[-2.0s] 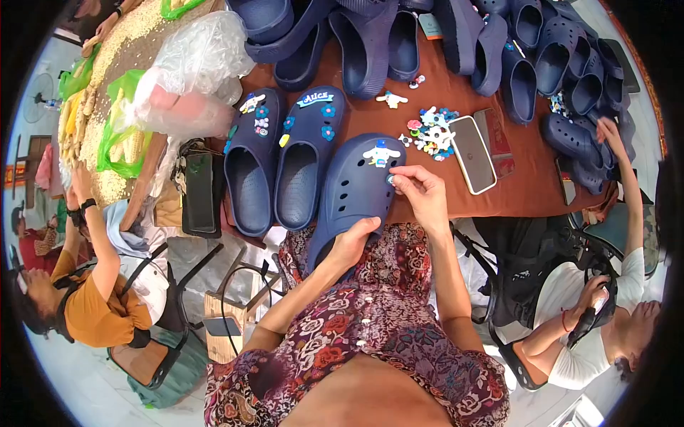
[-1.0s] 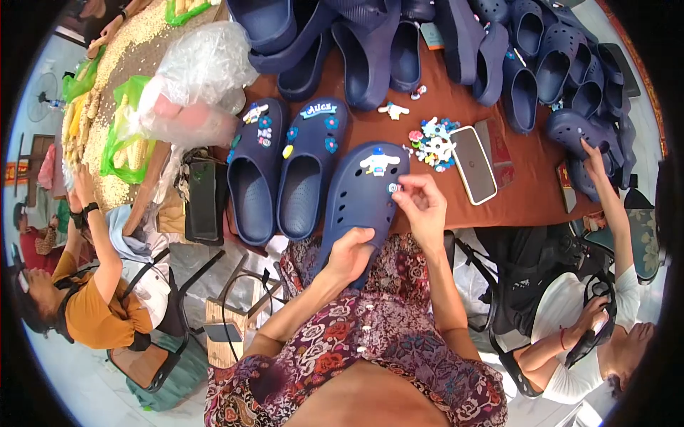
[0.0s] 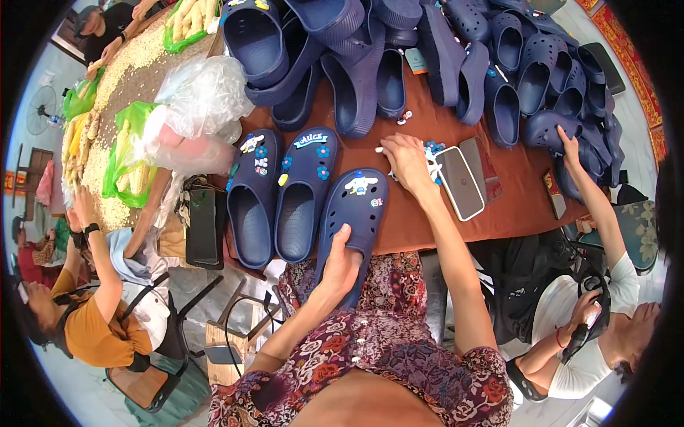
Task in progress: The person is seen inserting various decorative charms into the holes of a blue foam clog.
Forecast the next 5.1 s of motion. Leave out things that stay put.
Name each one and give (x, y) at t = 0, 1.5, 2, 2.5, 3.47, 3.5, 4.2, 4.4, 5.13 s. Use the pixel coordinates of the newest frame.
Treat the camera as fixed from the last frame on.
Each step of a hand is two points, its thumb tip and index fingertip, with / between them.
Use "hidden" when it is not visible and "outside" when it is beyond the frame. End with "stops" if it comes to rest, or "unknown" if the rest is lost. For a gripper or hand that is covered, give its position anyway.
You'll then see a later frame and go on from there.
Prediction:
round pink and blue OK charm: (376, 203) (380, 200) (378, 199) (383, 201) (379, 197) (379, 197) (381, 199) (384, 200) (397, 218)
small white bone charm: hidden (395, 173) (390, 215) (377, 231) (376, 226) (377, 225) (377, 228) (379, 227) (385, 244)
left hand: (344, 224)/(358, 215) (354, 234)/(363, 223) (365, 241)/(365, 227) (365, 242)/(366, 229) (339, 229)/(352, 219) (339, 230)/(351, 219) (342, 230)/(353, 220) (343, 230)/(356, 220) (359, 245)/(360, 226)
right hand: (387, 150)/(384, 138) (397, 180)/(402, 170) (393, 216)/(387, 211) (381, 230)/(382, 226) (400, 215)/(399, 206) (407, 210)/(408, 201) (409, 206)/(410, 199) (421, 191)/(421, 185) (416, 179)/(418, 173)

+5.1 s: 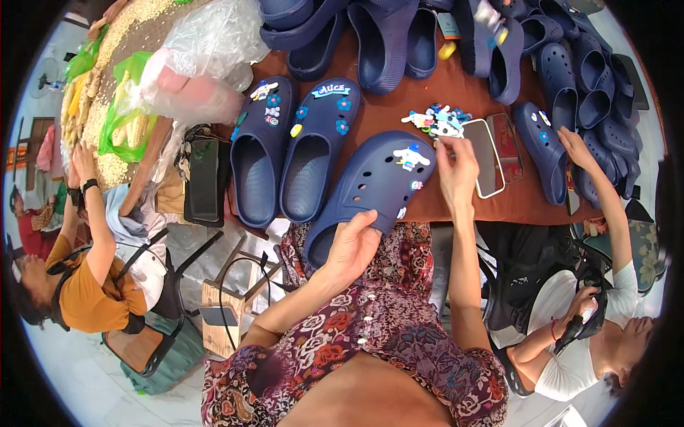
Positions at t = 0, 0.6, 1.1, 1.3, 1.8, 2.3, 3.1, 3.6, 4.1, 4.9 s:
navy blue foam clog: (369, 192) (361, 195) (355, 203) (353, 202) (351, 201) (357, 211) (362, 204) (368, 195) stops
small white bone charm: (402, 212) (404, 212) hidden hidden hidden hidden (403, 226) (397, 217) (399, 215) hidden
small white bone charm: (439, 140) (373, 171) (379, 181) (380, 182) (378, 179) (388, 189) (373, 183) (364, 175) (365, 173) (389, 173)
round yellow charm: hidden (426, 141) (426, 141) (426, 141) (426, 141) (426, 141) (426, 141) (426, 142) (436, 146) (384, 203)
left hand: (374, 210)/(376, 189) (372, 193)/(379, 180) (384, 206)/(383, 185) (384, 209)/(379, 185) (384, 206)/(378, 183) (391, 219)/(387, 194) (377, 220)/(381, 197) (366, 210)/(369, 189) (352, 205)/(363, 192) (383, 217)/(389, 204)
right hand: (439, 146)/(442, 140) (384, 175)/(383, 166) (392, 181)/(390, 175) (395, 185)/(392, 177) (391, 188)/(385, 177) (399, 186)/(401, 153) (398, 167)/(397, 160) (426, 149)/(426, 137) (443, 138)/(439, 131) (390, 198)/(388, 193)

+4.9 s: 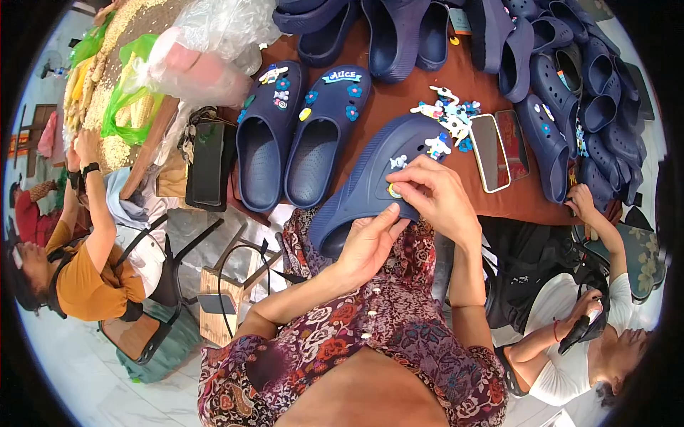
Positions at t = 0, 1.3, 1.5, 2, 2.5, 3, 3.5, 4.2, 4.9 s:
navy blue foam clog: (376, 181) (386, 169) (387, 156) (397, 154) (418, 107) (529, 29) stops
round pink and blue OK charm: hidden hidden (420, 139) (427, 135) (449, 78) hidden hidden hidden hidden
small white bone charm: hidden (419, 183) (411, 169) (420, 167) (446, 114) hidden hidden hidden hidden
small white bone charm: (399, 162) (384, 145) (372, 136) (381, 135) (400, 84) outside outside (526, 2) (526, 2)
round yellow charm: (394, 191) (378, 168) (366, 158) (377, 164) (402, 113) (544, 12) (530, 5) stops
left hand: (391, 206)/(398, 193) (366, 176)/(384, 170) (355, 166)/(371, 163) (365, 174)/(380, 168) (384, 130)/(405, 123) (326, 166)/(331, 150) (294, 163)/(297, 148) (392, 192)/(402, 173) (391, 198)/(399, 181)
right hand: (400, 187)/(397, 181) (419, 176)/(418, 161) (399, 205)/(421, 182) (380, 215)/(415, 181) (398, 203)/(413, 183) (521, 79)/(513, 76) (533, 54)/(524, 55) (552, 58)/(549, 54) (529, 49)/(534, 58)

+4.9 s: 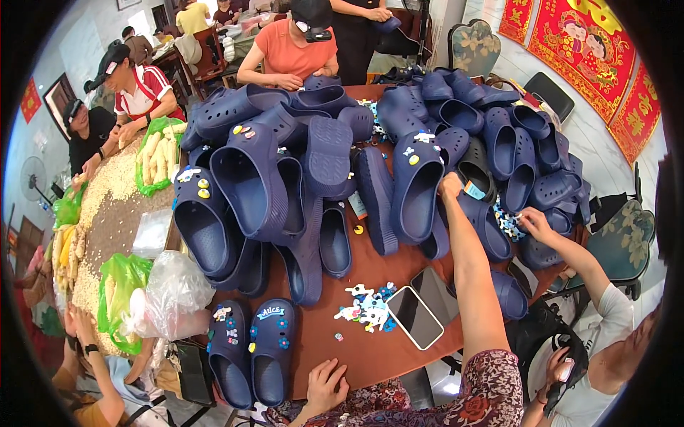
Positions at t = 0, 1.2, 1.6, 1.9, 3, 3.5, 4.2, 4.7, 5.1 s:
navy blue foam clog: (450, 149) (344, 337) (315, 376) (311, 383) (314, 382) (323, 373) hidden hidden hidden
round pink and blue OK charm: (339, 336) (339, 336) (339, 336) (339, 336) (340, 344) (347, 339) (344, 345) (348, 354) (350, 357)
left hand: (343, 380)/(345, 368) (312, 382)/(310, 370) (324, 393)/(314, 379) (334, 401)/(332, 391) (332, 372)/(337, 369) (322, 355)/(329, 346) unknown
right hand: (437, 174)/(445, 179) (364, 353)/(371, 353) (345, 386)/(353, 385) (361, 344)/(363, 337) (342, 349)/(341, 340) (349, 343)/(348, 335) (347, 350)/(343, 341) (349, 360)/(349, 349) (347, 364)/(350, 356)

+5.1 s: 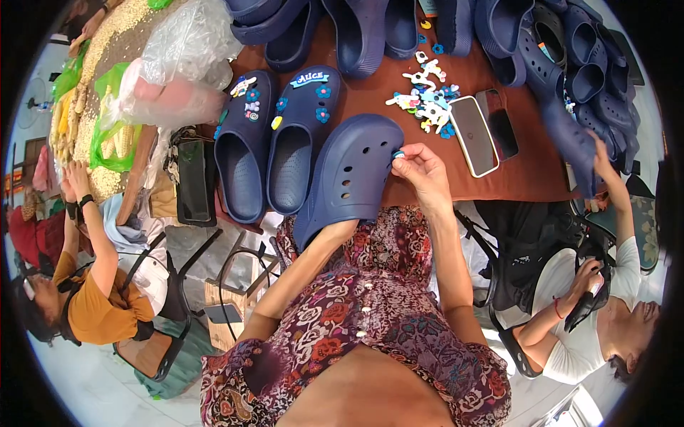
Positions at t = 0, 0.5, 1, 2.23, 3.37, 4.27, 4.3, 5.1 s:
navy blue foam clog: hidden hidden hidden (366, 179) (361, 174) (356, 177) (356, 177) (352, 184)
round pink and blue OK charm: (399, 155) (388, 171) (386, 178) (397, 147) (388, 139) (383, 139) (382, 138) (393, 153)
white long-eared puppy charm: (402, 101) (402, 101) (402, 101) (402, 101) (402, 101) (402, 101) (402, 101) (369, 135)
right hand: (395, 163)/(399, 154) (394, 170)/(395, 169) (389, 180)/(391, 177) (396, 149)/(393, 125) (421, 47)/(420, 38) (414, 104)/(419, 92) (410, 104)/(417, 90) (386, 138)/(376, 122)

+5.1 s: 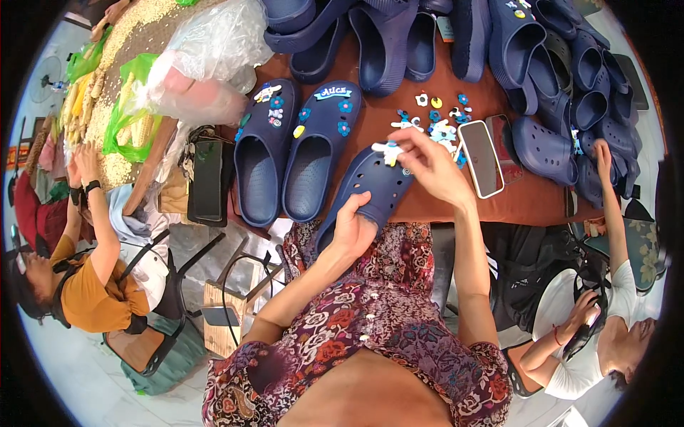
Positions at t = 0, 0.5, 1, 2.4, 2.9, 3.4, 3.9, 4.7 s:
navy blue foam clog: (366, 197) (353, 200) (349, 204) (359, 204) (358, 199) (358, 198) (364, 196) (365, 191)
white long-eared puppy charm: (388, 152) (387, 168) (392, 173) (384, 172) (379, 164) (375, 163) (375, 164) (368, 159)
left hand: (367, 193)/(378, 177) (379, 205)/(378, 181) (387, 211)/(384, 190) (375, 206)/(381, 184) (367, 186)/(376, 174) (371, 197)/(373, 186) (368, 198)/(373, 191) (362, 196)/(369, 189)
right hand: (402, 156)/(394, 140) (401, 170)/(395, 153) (400, 175)/(397, 158) (390, 188)/(388, 159) (384, 175)/(384, 154) (385, 174)/(381, 156) (422, 134)/(426, 129) (434, 169)/(437, 163)

